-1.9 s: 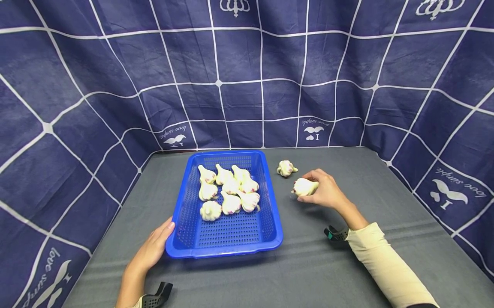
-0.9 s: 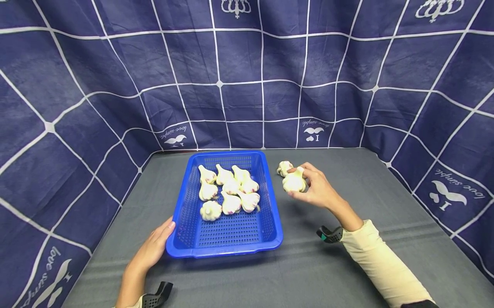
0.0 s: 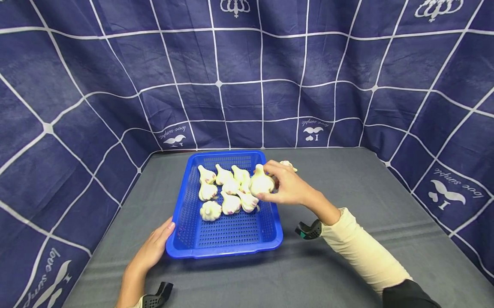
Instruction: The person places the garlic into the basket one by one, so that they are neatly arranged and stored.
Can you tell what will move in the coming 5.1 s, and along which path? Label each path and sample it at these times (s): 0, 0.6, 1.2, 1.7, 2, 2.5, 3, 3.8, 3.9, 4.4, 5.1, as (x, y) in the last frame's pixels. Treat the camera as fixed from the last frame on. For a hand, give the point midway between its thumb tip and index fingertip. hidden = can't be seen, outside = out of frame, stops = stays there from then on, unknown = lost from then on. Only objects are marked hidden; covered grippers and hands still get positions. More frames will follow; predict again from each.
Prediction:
white garlic bulb: (261, 183) (234, 200) (217, 212) (211, 225) (209, 226) (207, 225) (205, 225) (203, 233) stops
right hand: (257, 190) (235, 208) (219, 217) (212, 231) (211, 232) (209, 231) (205, 229) (197, 212) (198, 208) (233, 180) (274, 166)

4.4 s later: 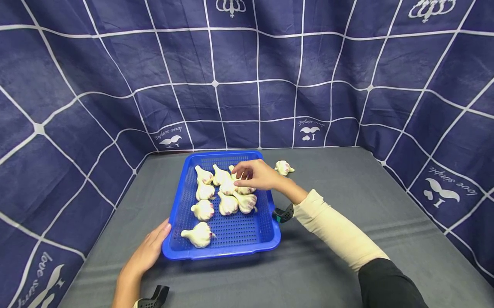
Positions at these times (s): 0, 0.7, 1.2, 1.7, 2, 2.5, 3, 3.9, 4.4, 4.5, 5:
right hand: (230, 180) (271, 166) (281, 167) (281, 171) (280, 169) (279, 172) (279, 172) (278, 177) stops

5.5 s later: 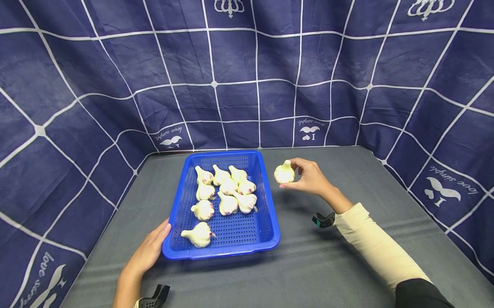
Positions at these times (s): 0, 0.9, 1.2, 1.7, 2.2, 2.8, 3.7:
white garlic bulb: (284, 174) (266, 179) (254, 190) (234, 202) (226, 218) (230, 227) (233, 233)
right hand: (281, 177) (262, 182) (248, 193) (228, 206) (223, 223) (229, 231) (235, 198)

